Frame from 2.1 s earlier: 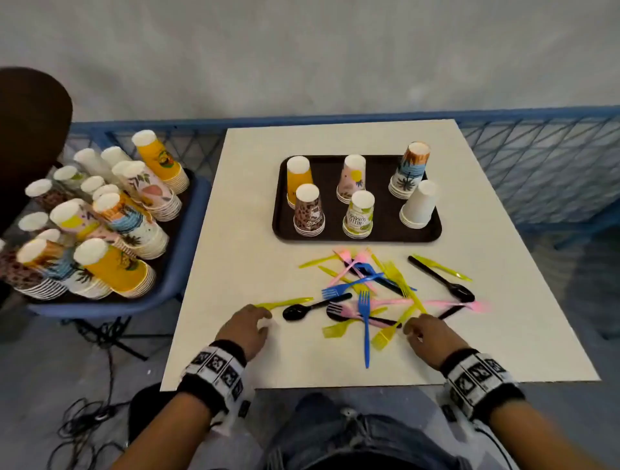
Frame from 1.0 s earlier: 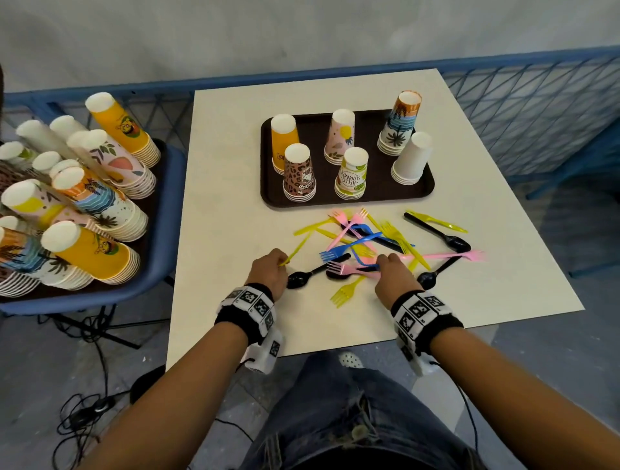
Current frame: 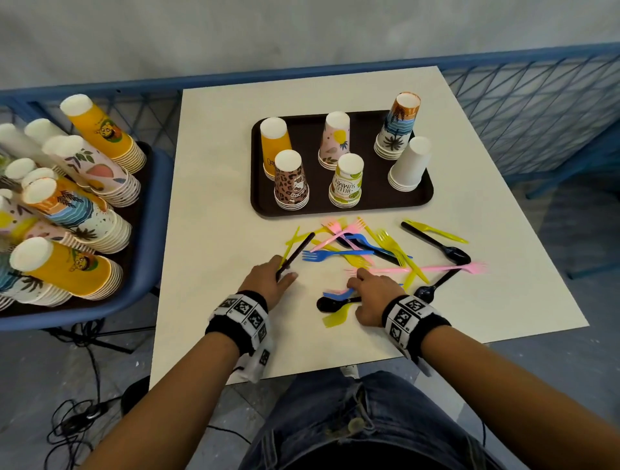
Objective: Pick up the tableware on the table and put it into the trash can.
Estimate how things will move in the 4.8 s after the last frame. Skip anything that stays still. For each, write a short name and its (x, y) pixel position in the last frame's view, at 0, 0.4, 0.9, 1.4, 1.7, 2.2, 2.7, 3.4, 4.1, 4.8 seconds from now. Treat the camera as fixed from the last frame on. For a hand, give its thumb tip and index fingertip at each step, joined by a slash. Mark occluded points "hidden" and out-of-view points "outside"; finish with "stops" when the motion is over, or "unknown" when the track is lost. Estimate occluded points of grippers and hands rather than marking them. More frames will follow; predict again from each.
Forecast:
bunch of plastic cutlery, mostly yellow with black and blue handles: (294, 255) (335, 252) (316, 264) (317, 241) (348, 219) (333, 226) (327, 236) (355, 245) (335, 249) (342, 251)
bunch of plastic cutlery with blue forks and black spoons: (340, 299) (343, 303) (343, 284) (388, 273) (425, 271) (417, 278) (424, 279) (423, 279) (422, 269) (419, 248)
left hand: (291, 275)/(284, 271) (324, 262)/(325, 244) (301, 283)/(296, 276) (308, 262)/(300, 250) (337, 238)/(331, 221) (323, 243)/(314, 240) (313, 255)/(311, 242) (342, 252)/(343, 239) (321, 259)/(315, 250) (329, 262)/(328, 249)
right hand: (360, 305)/(349, 284) (363, 295)/(357, 291) (371, 283)/(357, 272) (394, 280)/(403, 268) (441, 284)/(436, 265) (429, 288)/(428, 275) (442, 281)/(444, 279) (443, 283)/(436, 272) (449, 276)/(442, 269) (419, 268)/(431, 268)

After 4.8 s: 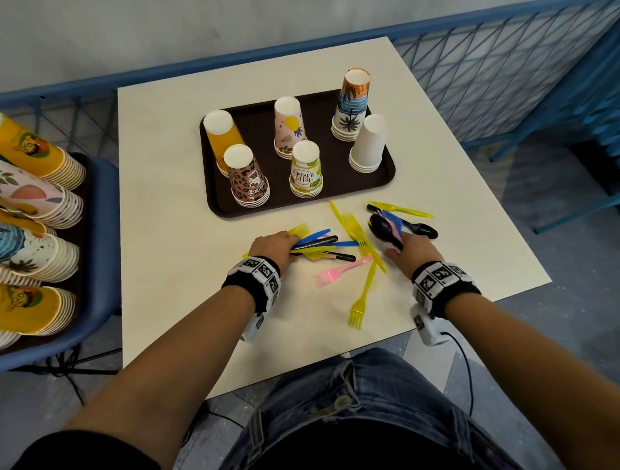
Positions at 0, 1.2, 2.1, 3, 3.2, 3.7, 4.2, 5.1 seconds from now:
bunch of plastic cutlery, mostly yellow with black and blue handles: (310, 243) (286, 225) (304, 236) (286, 249) (287, 253) (289, 251) (293, 252) (254, 264)
bunch of plastic cutlery with blue forks and black spoons: (387, 230) (340, 218) (333, 222) (346, 278) (344, 270) (343, 265) (380, 201) (296, 234)
left hand: (298, 256)/(296, 243) (277, 232)/(271, 218) (293, 243)/(287, 234) (270, 264)/(268, 248) (266, 272)/(267, 253) (275, 272)/(267, 265) (279, 271)/(274, 268) (252, 288)/(243, 284)
right hand: (388, 250)/(401, 248) (354, 235)/(357, 228) (358, 227)/(356, 224) (360, 283)/(347, 264) (364, 269)/(350, 260) (368, 267)/(361, 261) (400, 216)/(401, 204) (324, 246)/(314, 233)

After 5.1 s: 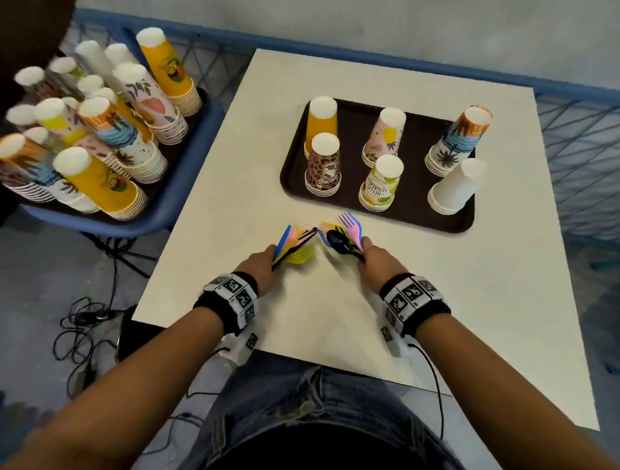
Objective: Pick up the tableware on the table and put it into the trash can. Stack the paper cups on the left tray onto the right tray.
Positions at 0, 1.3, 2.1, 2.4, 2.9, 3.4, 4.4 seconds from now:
bunch of plastic cutlery, mostly yellow with black and blue handles: (294, 246) (135, 352) (172, 341) (176, 339) (176, 339) hidden hidden
bunch of plastic cutlery with blue forks and black spoons: (343, 238) (157, 316) (177, 326) (179, 328) (179, 328) hidden hidden
stack of yellow paper cups: (100, 184) (100, 184) (100, 184) (100, 184) (100, 184) (100, 184) (131, 189)
left hand: (280, 265)/(275, 257) (85, 364)/(82, 356) (129, 342)/(136, 347) (106, 354)/(110, 349) (43, 328)/(34, 323) (70, 187)/(34, 159) (142, 205)/(112, 170)
right hand: (362, 261)/(360, 245) (115, 330)/(121, 320) (145, 329)/(156, 316) (132, 325)/(136, 322) (24, 297)/(27, 287) (128, 174)/(134, 160) (117, 166)/(149, 138)

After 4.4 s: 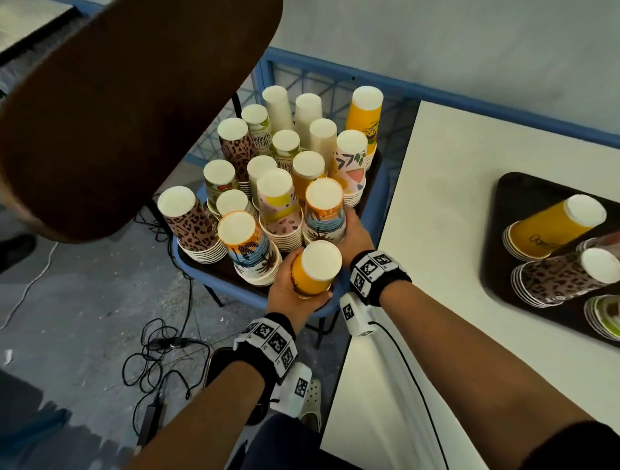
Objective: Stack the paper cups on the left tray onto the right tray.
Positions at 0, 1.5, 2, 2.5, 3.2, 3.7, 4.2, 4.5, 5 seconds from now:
stack of yellow paper cups: (315, 269) outside (617, 168) (570, 199) (561, 218) stops
stack of palm-beach paper cups: (325, 211) outside outside outside outside stops
stack of pink and yellow patterned cups: (279, 206) (279, 206) (279, 206) (279, 206) (279, 206) (279, 206) (279, 206) (280, 204) (286, 218)
left hand: (332, 295)/(304, 249) outside outside/(604, 147) (591, 224)/(554, 180) (599, 263)/(564, 234) (365, 270)/(344, 244) (273, 236)/(230, 219) (277, 250)/(244, 228) (287, 271)/(257, 244)
right hand: (307, 242)/(334, 207) outside outside outside outside (436, 274)/(430, 259) (293, 224)/(300, 184) (271, 229)/(282, 186) (284, 255)/(296, 204)

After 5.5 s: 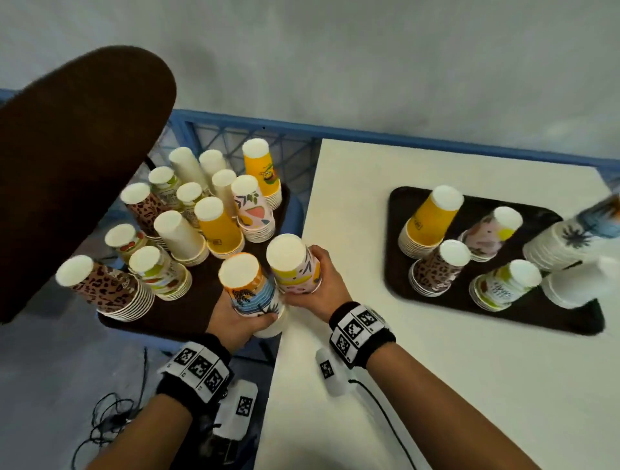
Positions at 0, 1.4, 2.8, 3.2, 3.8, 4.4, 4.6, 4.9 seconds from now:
stack of palm-beach paper cups: (251, 293) (472, 215) hidden (616, 217) stops
stack of pink and yellow patterned cups: (294, 266) (507, 221) (501, 225) stops
stack of yellow paper cups: (220, 227) (220, 227) (220, 227) (220, 227) (220, 227) (220, 227) (225, 227) (228, 247)
left hand: (274, 320)/(252, 285) (543, 239)/(495, 210) unknown
right hand: (273, 302)/(292, 251) (507, 239)/(515, 212) unknown

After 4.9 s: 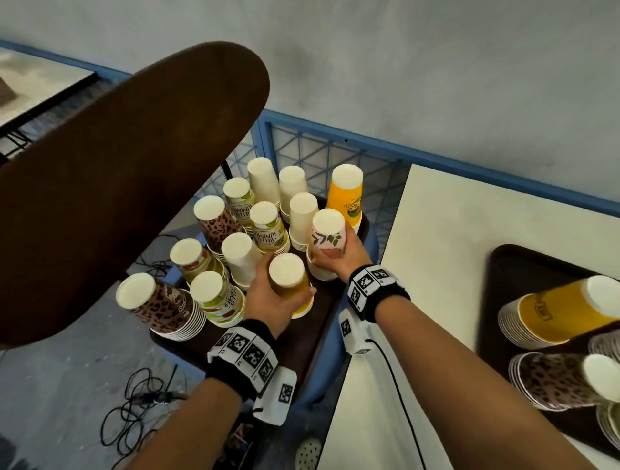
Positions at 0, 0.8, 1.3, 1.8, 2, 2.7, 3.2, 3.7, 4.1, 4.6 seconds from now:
stack of yellow paper cups: (291, 283) (313, 296) (614, 383) outside (619, 261) (575, 302) (575, 307) stops
stack of pink fruit-print cups: (327, 242) (360, 274) outside outside outside outside stops
stack of plain white cups: (303, 219) (303, 219) (303, 219) (303, 219) (303, 219) (303, 219) (303, 219) (303, 219) (308, 221) (310, 262)
stack of yellow paper cups: (345, 198) (345, 198) (345, 198) (345, 198) (345, 198) (345, 198) (345, 198) (345, 198) (345, 198) (333, 226)
left hand: (308, 290)/(278, 256) (340, 337)/(308, 279) outside/(597, 354) outside outside/(596, 237) (585, 338)/(536, 288) (451, 378)/(442, 354) (323, 235)/(309, 207) (318, 214)/(304, 181) (324, 258)/(300, 223)
right hand: (303, 261)/(330, 226) (344, 314)/(370, 264) outside outside outside outside (519, 432)/(505, 405) (379, 272)/(380, 250) (344, 195)/(370, 162) (315, 251)/(336, 217)

